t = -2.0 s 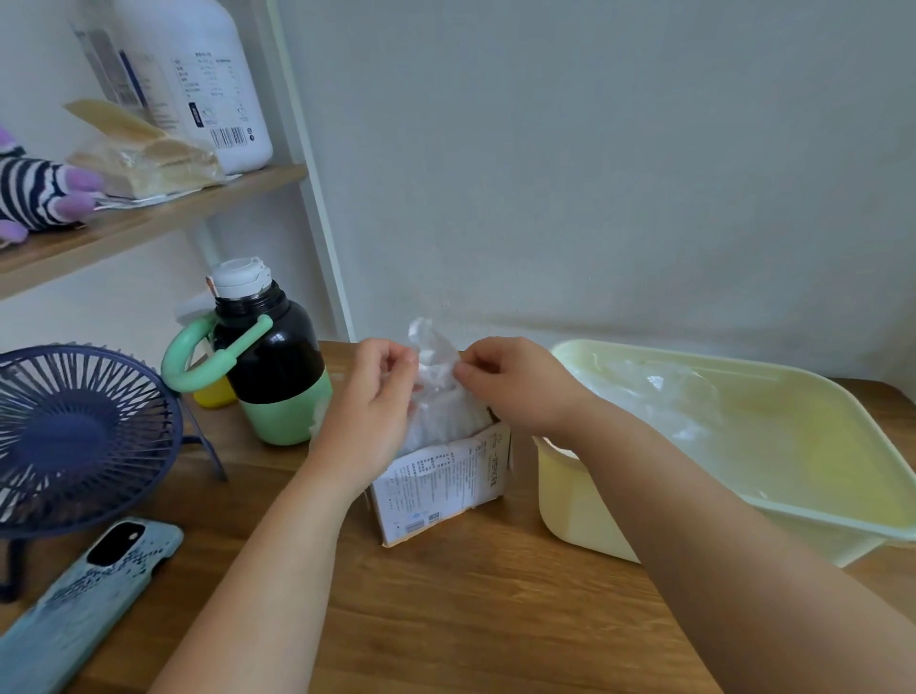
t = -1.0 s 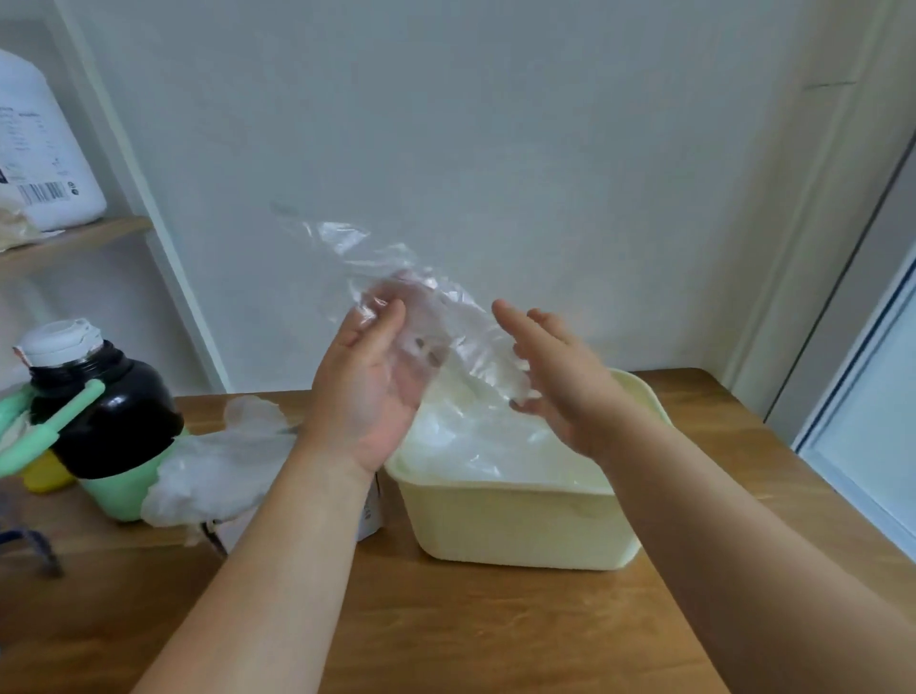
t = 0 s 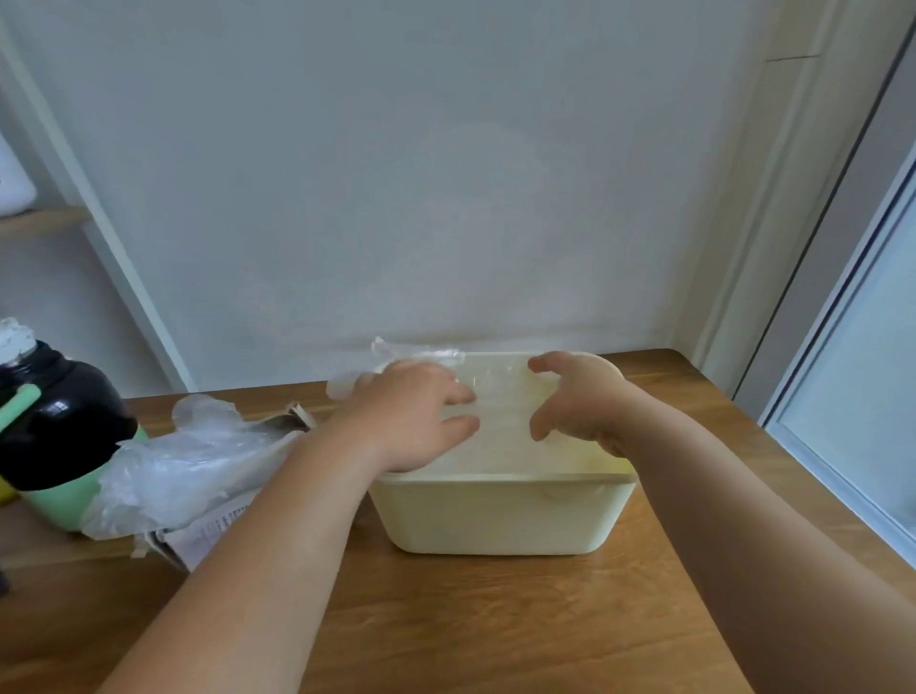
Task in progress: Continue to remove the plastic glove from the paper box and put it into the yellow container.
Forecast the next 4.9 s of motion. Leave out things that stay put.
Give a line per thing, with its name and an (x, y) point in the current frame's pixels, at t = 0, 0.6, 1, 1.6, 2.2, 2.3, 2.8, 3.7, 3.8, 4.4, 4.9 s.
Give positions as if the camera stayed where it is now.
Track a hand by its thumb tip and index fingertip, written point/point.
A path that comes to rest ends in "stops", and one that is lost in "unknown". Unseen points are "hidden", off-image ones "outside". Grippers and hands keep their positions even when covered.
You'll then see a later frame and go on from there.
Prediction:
clear plastic glove: (479, 401) (486, 437) (489, 431) hidden hidden hidden hidden hidden hidden hidden hidden
clear plastic glove: hidden hidden hidden hidden (228, 425) (244, 411) (288, 312) (443, 392) (458, 402) (508, 419) (501, 435)
left hand: (481, 404)/(481, 374) (468, 463)/(472, 439) (486, 425)/(483, 405) (264, 449)/(265, 465) (270, 401)/(255, 366) (278, 412)/(230, 361) (334, 347)/(340, 328) (349, 357)/(314, 328) (369, 323)/(309, 243) (521, 456)/(513, 417) (487, 424)/(502, 407)
right hand: (534, 427)/(525, 354) (535, 461)/(506, 429) (527, 446)/(504, 403) (293, 418)/(265, 419) (268, 418)/(274, 443) (282, 396)/(280, 413) (333, 307)/(322, 314) (501, 328)/(511, 303) (502, 355)/(504, 327) (518, 392)/(498, 369) (511, 398)/(481, 383)

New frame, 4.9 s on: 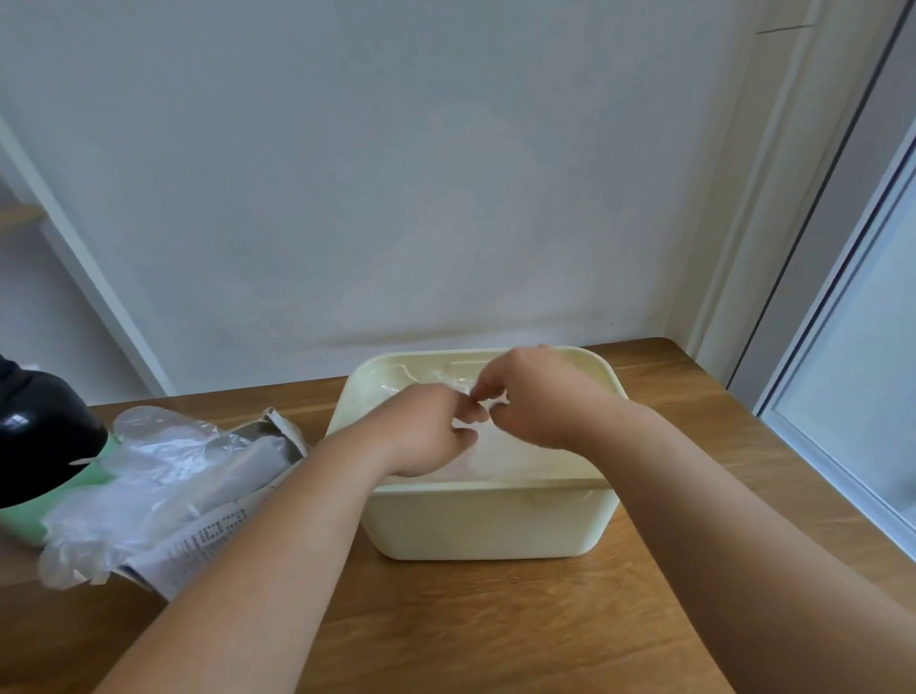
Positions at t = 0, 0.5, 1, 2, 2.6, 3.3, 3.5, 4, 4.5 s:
clear plastic glove: hidden hidden hidden (213, 416) (302, 353) (431, 339) (465, 400) (477, 429) (471, 433)
left hand: (471, 426)/(488, 406) (459, 463)/(457, 431) (241, 420)/(262, 399) (233, 430)/(232, 408) (342, 347)/(340, 353) (358, 345)/(351, 330) (423, 341)/(391, 261) (477, 469)/(482, 420) (465, 411)/(462, 394)
right hand: (496, 399)/(465, 383) (499, 461)/(505, 421) (305, 389)/(297, 371) (267, 382)/(261, 403) (312, 289)/(314, 290) (491, 353)/(500, 325) (530, 414)/(535, 378) (482, 407)/(473, 375) (481, 419)/(484, 373)

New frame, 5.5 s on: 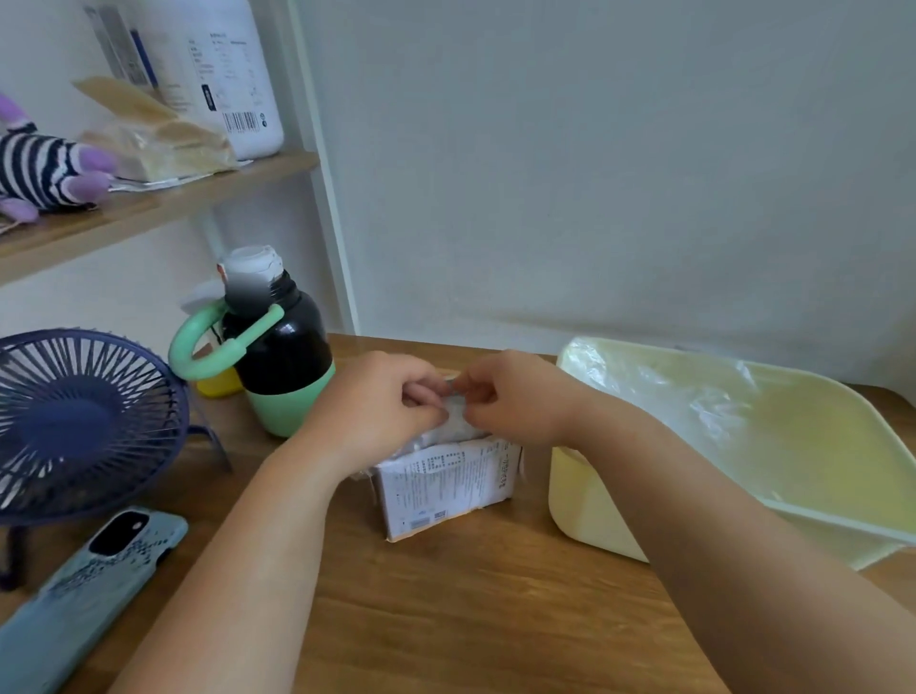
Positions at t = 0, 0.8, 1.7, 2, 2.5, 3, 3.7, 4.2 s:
clear plastic glove: (449, 408) (476, 304) (661, 401) (695, 426) (683, 437) hidden hidden hidden
clear plastic glove: hidden hidden hidden hidden hidden hidden (444, 413) (492, 334)
left hand: (447, 409)/(464, 388) (517, 340)/(505, 320) (612, 318)/(538, 222) (687, 467)/(673, 428) (639, 457)/(655, 436) (552, 343)/(558, 351) (450, 388)/(460, 383) (481, 412)/(465, 376)
right hand: (470, 402)/(449, 404) (508, 275)/(520, 294) (783, 389)/(770, 346) (802, 416)/(763, 345) (722, 487)/(709, 456) (627, 357)/(610, 339) (449, 395)/(440, 394) (526, 276)/(520, 321)

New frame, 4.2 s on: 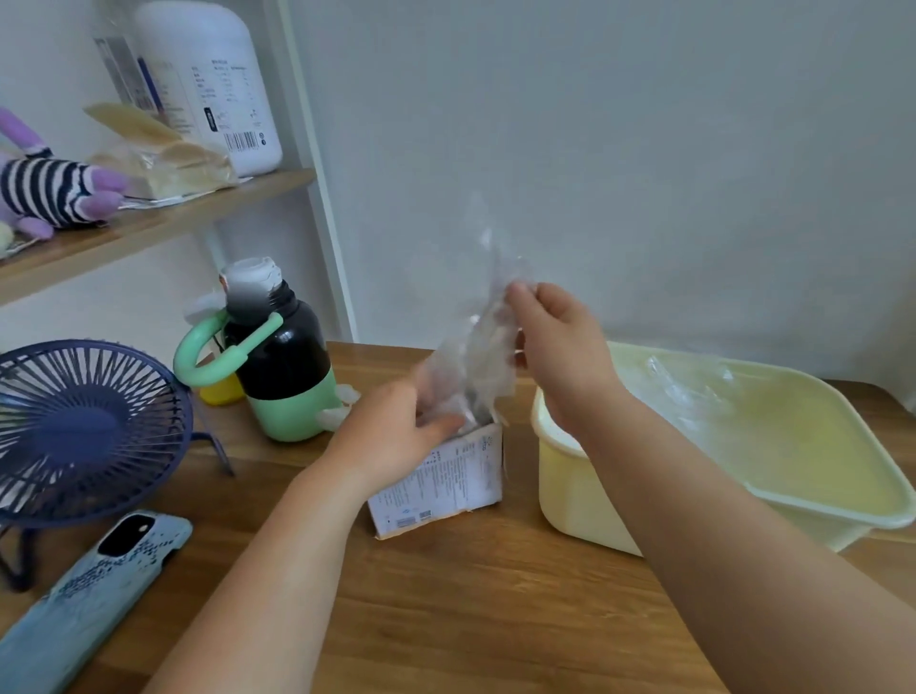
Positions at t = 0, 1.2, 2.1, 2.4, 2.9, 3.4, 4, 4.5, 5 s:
clear plastic glove: (479, 336) (634, 261) (686, 418) (663, 425) (648, 428) (642, 416) hidden hidden hidden
clear plastic glove: hidden hidden hidden hidden hidden hidden hidden (439, 420) (443, 371)
left hand: (471, 411)/(455, 377) (631, 248)/(668, 223) (647, 432)/(666, 412) (643, 461)/(654, 439) (617, 446)/(571, 426) (590, 363)/(588, 376) (432, 412)/(445, 397) (446, 406)/(448, 390) (449, 362)/(425, 359)
right hand: (509, 280)/(505, 323) (709, 311)/(661, 322) (779, 421)/(777, 416) (704, 405)/(676, 385) (713, 485)/(701, 470) (709, 426)/(717, 439) (494, 369)/(472, 359) (450, 398)/(432, 417) (459, 329)/(467, 357)

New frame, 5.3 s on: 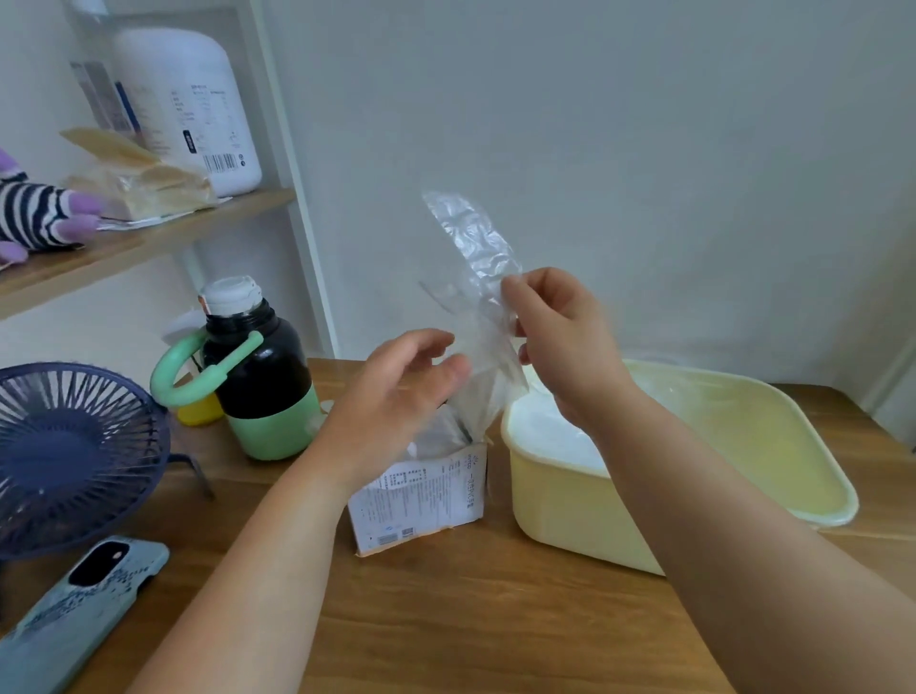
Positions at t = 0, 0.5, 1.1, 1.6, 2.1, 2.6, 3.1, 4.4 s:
clear plastic glove: (477, 315) (531, 336) (546, 338) (602, 387) (627, 425) (629, 426) (628, 434) hidden
left hand: (472, 358)/(470, 329) (535, 294)/(555, 265) (528, 296)/(546, 264) (497, 330)/(441, 283) (593, 434)/(625, 439) (656, 365)/(655, 379) (556, 463)/(562, 474) (402, 429)/(417, 414)
right hand: (507, 276)/(510, 301) (609, 291)/(617, 264) (627, 357)/(612, 346) (701, 380)/(688, 377) (664, 447)/(642, 398) (676, 494)/(658, 457) (666, 496)/(669, 456) (448, 393)/(433, 398)

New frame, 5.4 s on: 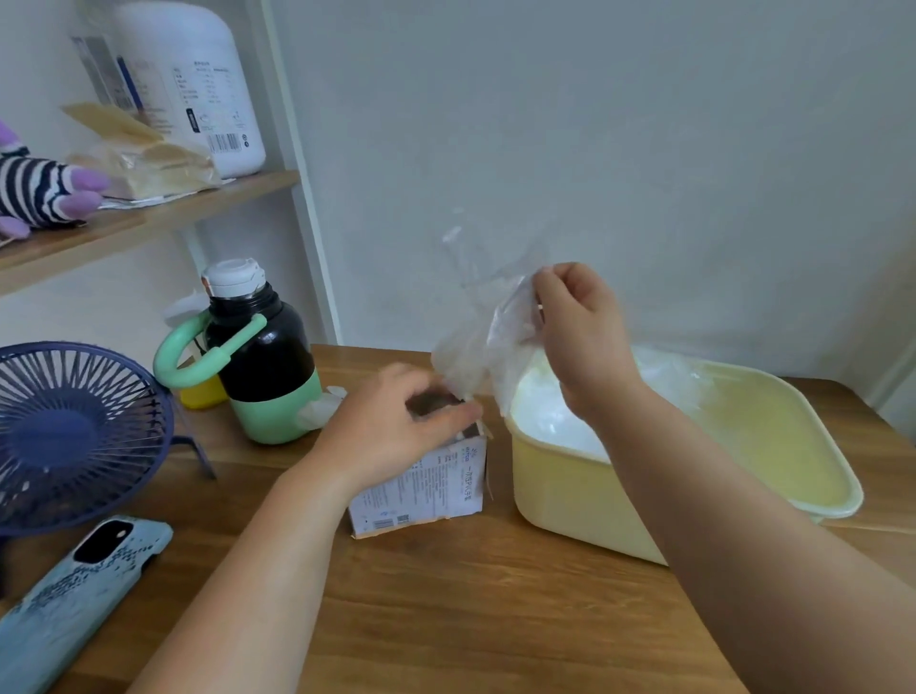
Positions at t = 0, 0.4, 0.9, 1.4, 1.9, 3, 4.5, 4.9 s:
clear plastic glove: (494, 318) (536, 330) (608, 313) (652, 406) (643, 420) (588, 413) hidden hidden
clear plastic glove: hidden hidden hidden hidden hidden hidden (399, 421) (428, 337)
left hand: (486, 399)/(472, 394) (567, 292)/(590, 305) (587, 308)/(602, 289) (666, 369)/(655, 340) (620, 445)/(601, 456) (561, 422)/(556, 432) (411, 393)/(414, 391) (450, 413)/(408, 365)
right hand: (537, 273)/(529, 294) (585, 265)/(573, 283) (665, 296)/(671, 303) (706, 370)/(712, 387) (678, 388)/(669, 391) (604, 419)/(591, 397) (409, 404)/(425, 427) (452, 274)/(448, 311)

